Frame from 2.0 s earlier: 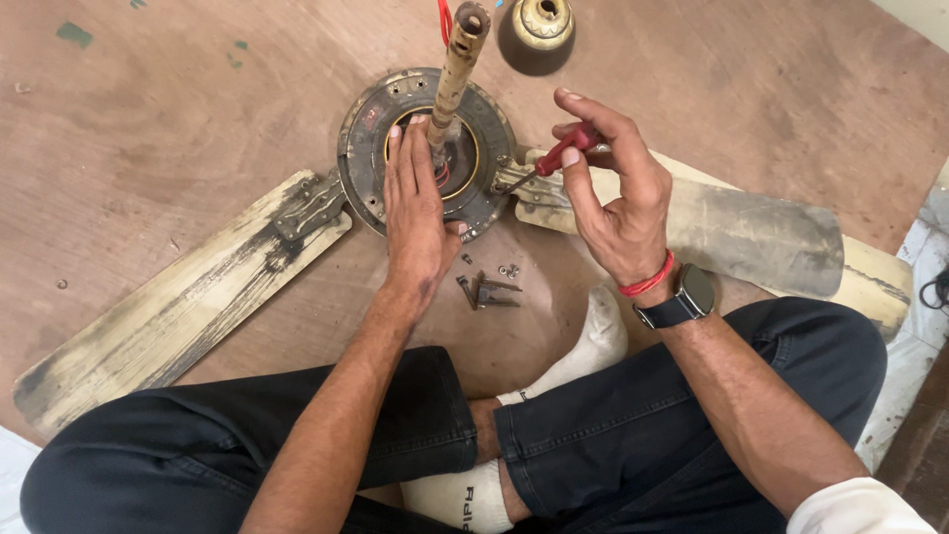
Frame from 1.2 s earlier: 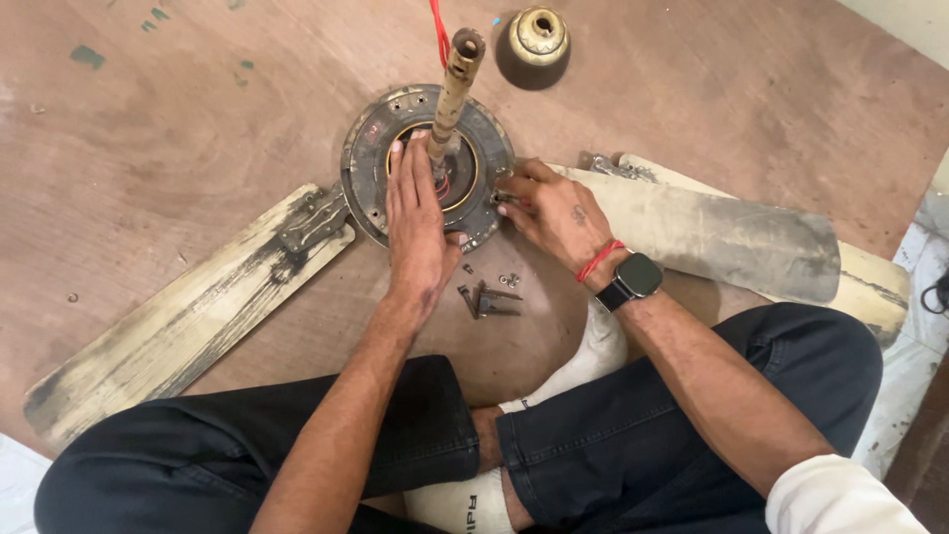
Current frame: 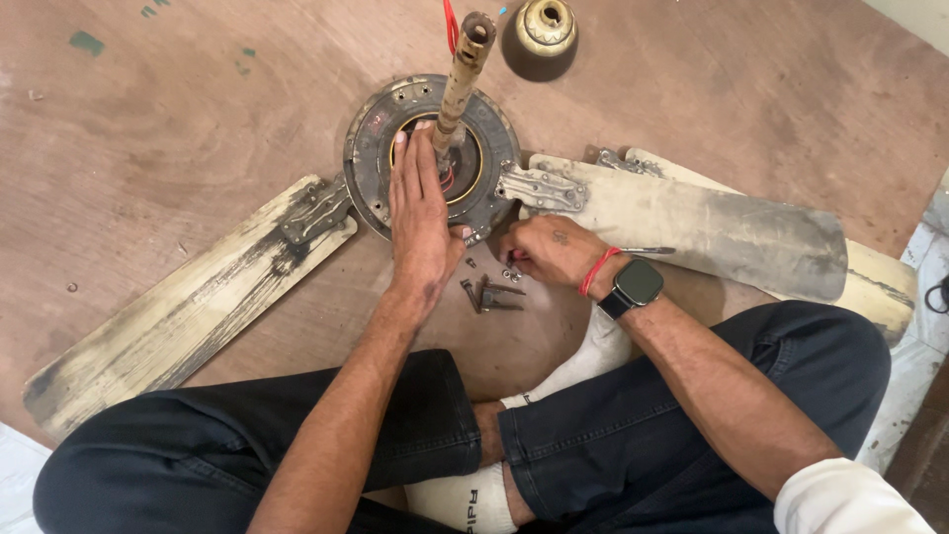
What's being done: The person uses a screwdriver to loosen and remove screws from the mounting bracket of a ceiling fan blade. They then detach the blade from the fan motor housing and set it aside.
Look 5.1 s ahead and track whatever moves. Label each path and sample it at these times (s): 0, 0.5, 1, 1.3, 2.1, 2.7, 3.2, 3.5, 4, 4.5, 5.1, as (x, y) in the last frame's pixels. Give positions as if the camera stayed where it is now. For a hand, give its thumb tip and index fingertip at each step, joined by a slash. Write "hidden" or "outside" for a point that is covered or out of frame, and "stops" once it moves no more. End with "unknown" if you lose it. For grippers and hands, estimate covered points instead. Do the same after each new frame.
red-handled screwdriver: (629, 249) (581, 179) (564, 138) (559, 140) (555, 144) (539, 140) stops
right hand: (520, 265)/(502, 257) (573, 173)/(548, 139) (578, 129)/(585, 111) (570, 130)/(580, 107) (562, 128)/(582, 101) (544, 128)/(547, 80) (545, 137)/(537, 104) (549, 138)/(554, 101) (554, 138)/(564, 104) (561, 135)/(572, 100) (555, 137)/(566, 104)

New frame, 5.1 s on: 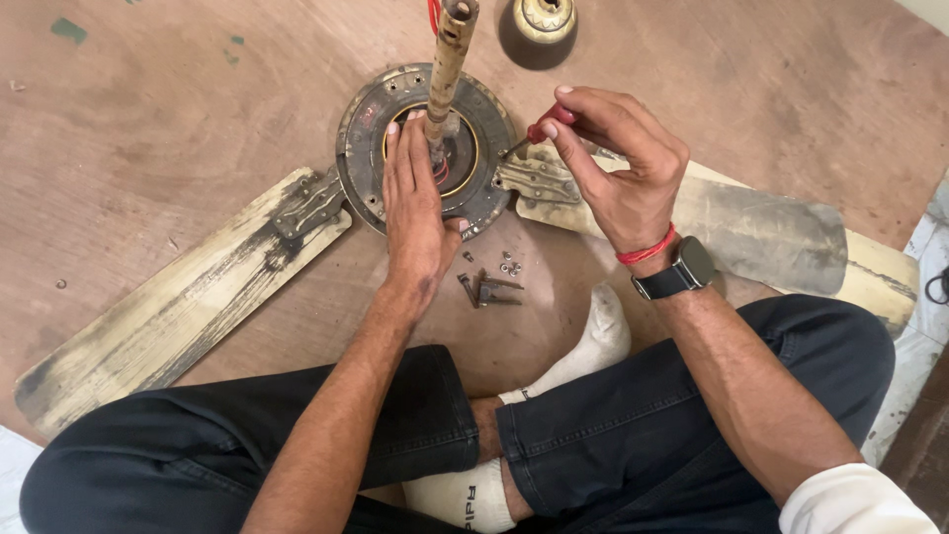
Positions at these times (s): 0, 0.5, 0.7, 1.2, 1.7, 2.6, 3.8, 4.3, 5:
right hand: (552, 125)/(563, 90) (552, 129)/(556, 89) (558, 119)/(566, 83) (564, 116)/(574, 88) (560, 121)/(573, 91) (567, 116)/(574, 94) (563, 116)/(569, 94) (563, 114)/(570, 90) (573, 108)/(579, 83)

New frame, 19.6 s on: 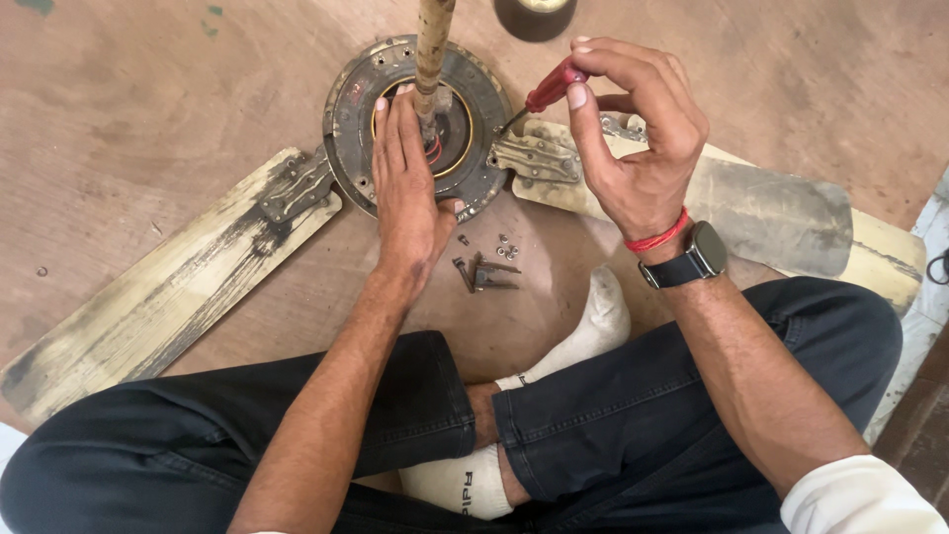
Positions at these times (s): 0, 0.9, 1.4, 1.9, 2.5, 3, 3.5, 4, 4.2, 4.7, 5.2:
red-handled screwdriver: (543, 95) (543, 97) (541, 98) (542, 99) (542, 99) (548, 100) (549, 101) (544, 104) (539, 109) (546, 98) (575, 98)
right hand: (574, 81)/(582, 59) (578, 84)/(587, 51) (573, 87)/(580, 59) (575, 88)/(578, 59) (562, 89)/(574, 59) (568, 88)/(578, 49) (570, 91)/(572, 60) (570, 96)/(560, 72) (548, 103)/(553, 75) (580, 89)/(565, 70) (596, 81)/(579, 55)

